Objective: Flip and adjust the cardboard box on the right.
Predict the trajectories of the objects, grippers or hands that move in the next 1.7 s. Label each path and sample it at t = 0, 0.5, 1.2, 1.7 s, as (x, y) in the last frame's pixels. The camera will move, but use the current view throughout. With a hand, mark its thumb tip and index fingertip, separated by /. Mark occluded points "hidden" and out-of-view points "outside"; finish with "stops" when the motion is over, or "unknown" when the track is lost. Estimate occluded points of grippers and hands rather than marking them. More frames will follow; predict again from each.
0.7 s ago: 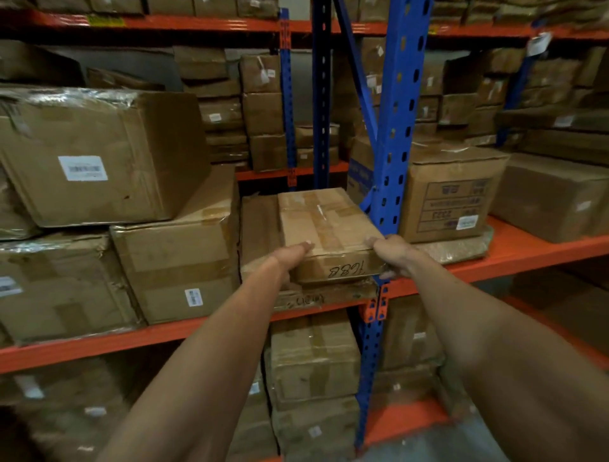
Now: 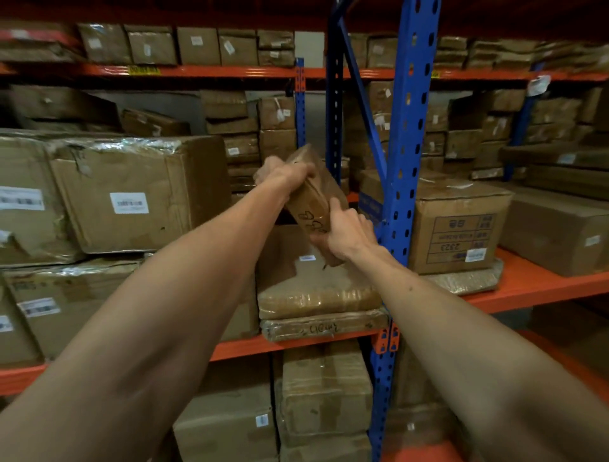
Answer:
flat cardboard box with handwritten number: (316, 198) (324, 210) (318, 250) (298, 252)
left hand: (319, 164)/(290, 172) (361, 166)/(315, 154) (296, 245)/(290, 252) (275, 282)/(270, 271)
right hand: (312, 234)/(333, 202) (313, 228)/(338, 218) (342, 237)/(380, 249) (321, 264)/(338, 259)

